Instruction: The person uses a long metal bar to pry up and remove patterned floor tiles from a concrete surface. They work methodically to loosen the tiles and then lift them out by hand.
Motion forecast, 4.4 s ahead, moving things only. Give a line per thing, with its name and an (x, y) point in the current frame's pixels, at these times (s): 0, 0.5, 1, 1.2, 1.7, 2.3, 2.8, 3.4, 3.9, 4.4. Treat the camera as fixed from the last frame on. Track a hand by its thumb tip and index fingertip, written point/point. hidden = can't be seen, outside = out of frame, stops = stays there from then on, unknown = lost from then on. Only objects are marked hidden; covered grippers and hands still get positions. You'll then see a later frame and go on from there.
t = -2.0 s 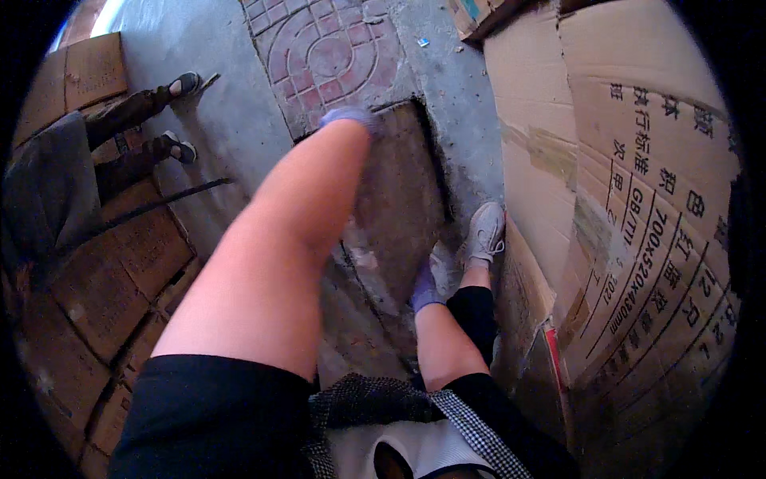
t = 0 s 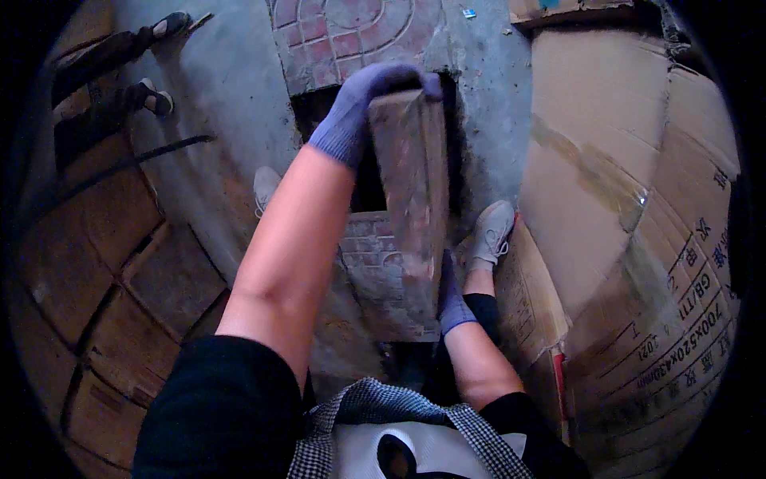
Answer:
reddish square floor tile: (413, 192) (413, 195) (414, 181) (413, 182) (470, 180) (488, 194) (478, 198) (478, 196) (435, 224) (394, 245)
left hand: (412, 73)/(437, 83) (431, 88)/(434, 107) (383, 80)/(412, 93) (386, 139)/(416, 136) (464, 193)/(450, 178) (457, 229)/(489, 227) (434, 237)/(464, 244) (446, 240)/(480, 246) (373, 244)/(397, 257) (310, 230)/(319, 225)

